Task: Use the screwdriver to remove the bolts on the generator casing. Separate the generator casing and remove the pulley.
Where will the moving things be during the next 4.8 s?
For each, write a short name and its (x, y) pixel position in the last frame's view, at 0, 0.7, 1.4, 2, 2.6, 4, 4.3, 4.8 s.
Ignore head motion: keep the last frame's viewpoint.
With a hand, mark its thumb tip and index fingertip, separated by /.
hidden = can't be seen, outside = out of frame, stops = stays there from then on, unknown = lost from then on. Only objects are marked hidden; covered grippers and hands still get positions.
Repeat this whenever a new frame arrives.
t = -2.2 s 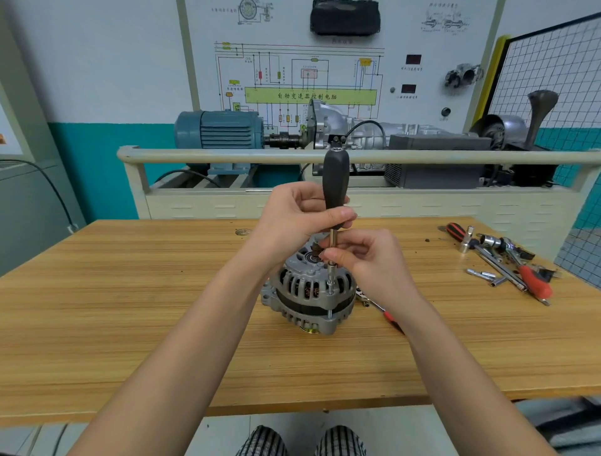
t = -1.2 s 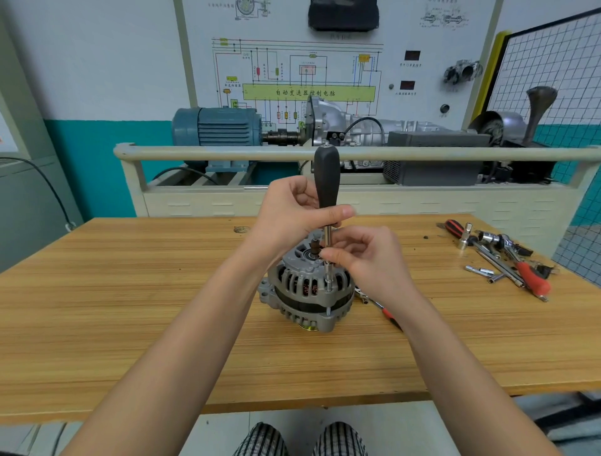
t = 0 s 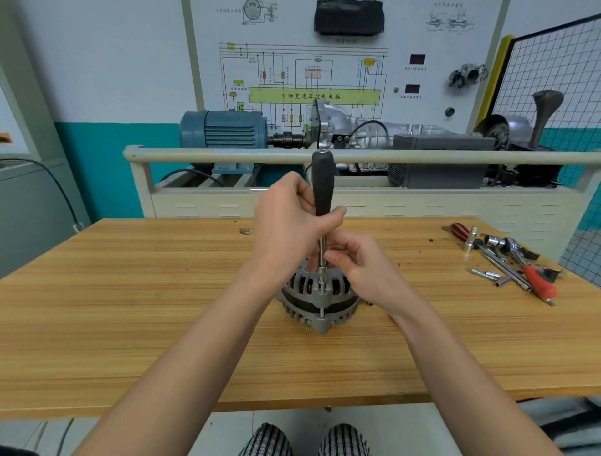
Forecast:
black-handled socket screwdriver: (323, 206) (263, 177) (252, 195) (381, 238) (375, 220) (264, 286) (254, 295) (254, 295)
long steel casing bolt: (322, 307) (320, 304) (324, 248) (416, 279) (392, 294) hidden hidden hidden
left hand: (344, 208)/(315, 203) (284, 166)/(271, 184) (275, 178)/(261, 198) (398, 222)/(391, 240) (368, 196)/(373, 203) (264, 254)/(267, 263) (294, 238)/(289, 241) (287, 243)/(289, 235)
right hand: (325, 252)/(308, 255) (309, 291)/(316, 281) (331, 230)/(326, 223) (421, 288)/(426, 284) (398, 300)/(396, 290) (345, 229)/(348, 221) (346, 233)/(340, 236) (353, 233)/(352, 233)

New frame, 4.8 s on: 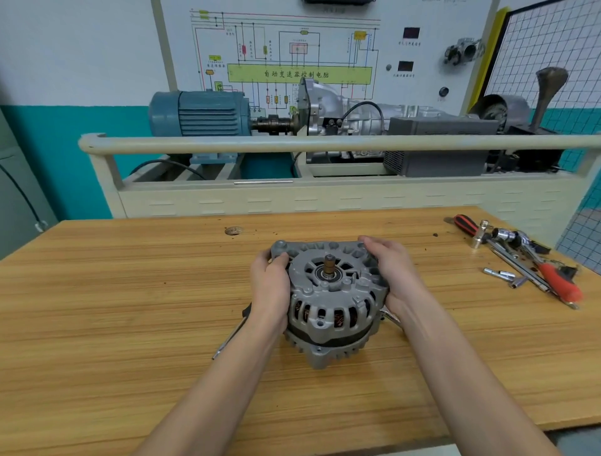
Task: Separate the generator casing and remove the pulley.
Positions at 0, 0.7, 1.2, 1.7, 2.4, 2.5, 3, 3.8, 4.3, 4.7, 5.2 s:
gray generator with brass pulley: (329, 301) (329, 296) (330, 294) (328, 298) (329, 306) (326, 309) (329, 313) (327, 314) (330, 309) (322, 302) (301, 309)
left hand: (283, 255)/(286, 247) (306, 243)/(307, 241) (320, 350)/(294, 254) (333, 359)/(274, 260) (297, 344)/(288, 285) (295, 345)/(280, 281) (332, 333)/(296, 278) (324, 362)/(263, 267) (326, 332)/(282, 255) (309, 303)/(281, 249) (276, 315)/(262, 258)
right hand: (361, 239)/(358, 238) (363, 246)/(358, 246) (370, 262)/(356, 250) (379, 270)/(366, 259) (336, 340)/(322, 283) (325, 349)/(310, 284) (290, 340)/(273, 317) (372, 235)/(365, 224) (374, 261)/(358, 254) (370, 251)/(349, 249) (308, 315)/(331, 249)

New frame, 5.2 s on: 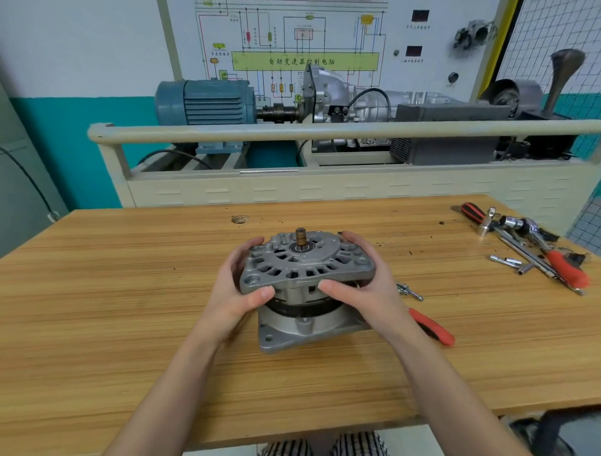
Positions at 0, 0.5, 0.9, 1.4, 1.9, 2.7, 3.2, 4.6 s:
black-handled socket screwdriver: (242, 312) (242, 312) (226, 331) (223, 283) hidden hidden hidden hidden
gray generator with brass pulley: (307, 290) (286, 298) (280, 297) (285, 294) (278, 305) (257, 286) (269, 298) (273, 307)
left hand: (283, 294)/(268, 242) (247, 310)/(248, 245) (240, 354)/(233, 322) (227, 284)/(224, 285) (300, 311)/(296, 225) (250, 295)/(252, 247) (263, 316)/(254, 255) (267, 288)/(255, 272)
right hand: (313, 295)/(336, 233) (309, 288)/(322, 243) (304, 291)/(325, 253) (313, 282)/(328, 249) (300, 280)/(315, 241) (255, 318)/(278, 273) (285, 328)/(289, 273) (320, 310)/(322, 276)

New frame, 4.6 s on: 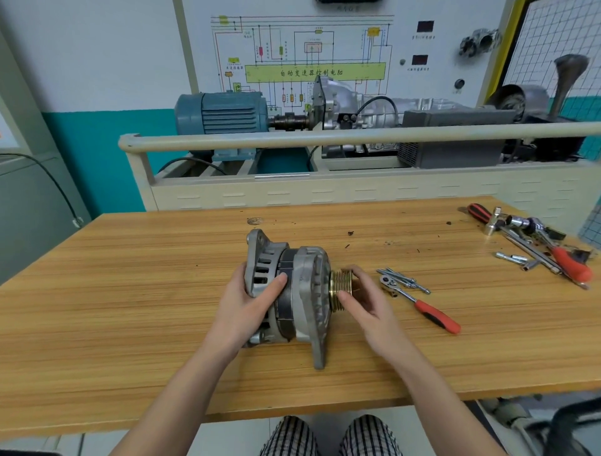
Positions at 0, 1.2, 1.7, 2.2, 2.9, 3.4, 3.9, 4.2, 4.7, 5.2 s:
gray generator with brass pulley: (291, 294) (292, 294) (292, 294) (300, 288) (303, 284) (303, 284) (303, 278) (302, 280) (300, 279) (292, 281)
left hand: (286, 276)/(274, 263) (287, 279)/(273, 262) (286, 276)/(267, 260) (293, 269)/(274, 260) (296, 264)/(273, 254) (295, 265)/(276, 257) (339, 280)/(263, 228) (334, 281)/(263, 227) (341, 284)/(266, 224) (282, 238)/(282, 234)
right hand: (333, 297)/(335, 268) (340, 271)/(335, 275) (337, 282)/(333, 276) (352, 291)/(346, 255) (340, 255)/(337, 279) (347, 255)/(341, 279) (349, 307)/(343, 255) (339, 264)/(336, 286) (344, 310)/(339, 261) (298, 278)/(307, 261)

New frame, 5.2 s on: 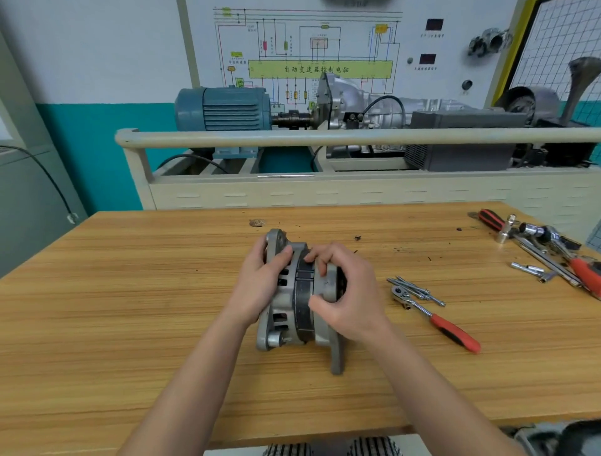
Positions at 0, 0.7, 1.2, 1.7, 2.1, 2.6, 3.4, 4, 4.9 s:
gray generator with brass pulley: (303, 294) (310, 293) (309, 293) (306, 294) (304, 293) (301, 293) (300, 294) (277, 293) (274, 290)
left hand: (292, 247)/(291, 241) (299, 239)/(285, 227) (298, 241)/(283, 225) (295, 243)/(285, 228) (296, 243)/(283, 231) (297, 243)/(279, 230) (297, 243)/(282, 230) (269, 243)/(261, 239) (251, 240)/(251, 259)
right hand: (311, 293)/(321, 274) (366, 255)/(360, 242) (357, 300)/(356, 276) (355, 282)/(353, 271) (360, 275)/(359, 275) (362, 276)/(360, 280) (365, 326)/(365, 271) (324, 312)/(332, 255) (300, 298)/(321, 259)

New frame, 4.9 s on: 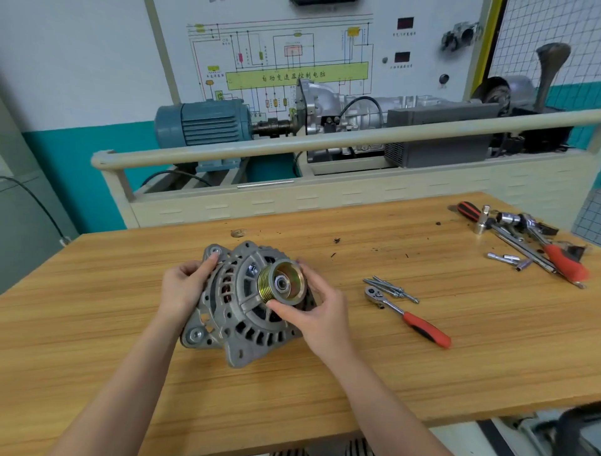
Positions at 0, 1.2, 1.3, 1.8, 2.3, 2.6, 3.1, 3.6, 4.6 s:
gray generator with brass pulley: (246, 301) (266, 324) (267, 323) (268, 306) (268, 306) (268, 306) (268, 306) (268, 306) (280, 323)
large red-handled ratchet wrench: (547, 244) (547, 244) (547, 244) (547, 244) (549, 242) (548, 245) (547, 217) (373, 241) (354, 322)
left hand: (218, 253)/(221, 271) (250, 280)/(250, 251) (247, 277)/(247, 252) (459, 231)/(466, 208) (492, 235)/(489, 229) (488, 236)/(488, 230) (516, 188)/(483, 158) (315, 203)/(306, 200) (305, 318)/(296, 264)
right hand: (259, 308)/(276, 268) (253, 315)/(273, 265) (254, 317)/(280, 258) (401, 296)/(406, 269) (547, 253)/(553, 257) (552, 255)/(552, 257) (547, 235)/(556, 227) (376, 274)/(373, 242) (290, 270)/(277, 246)

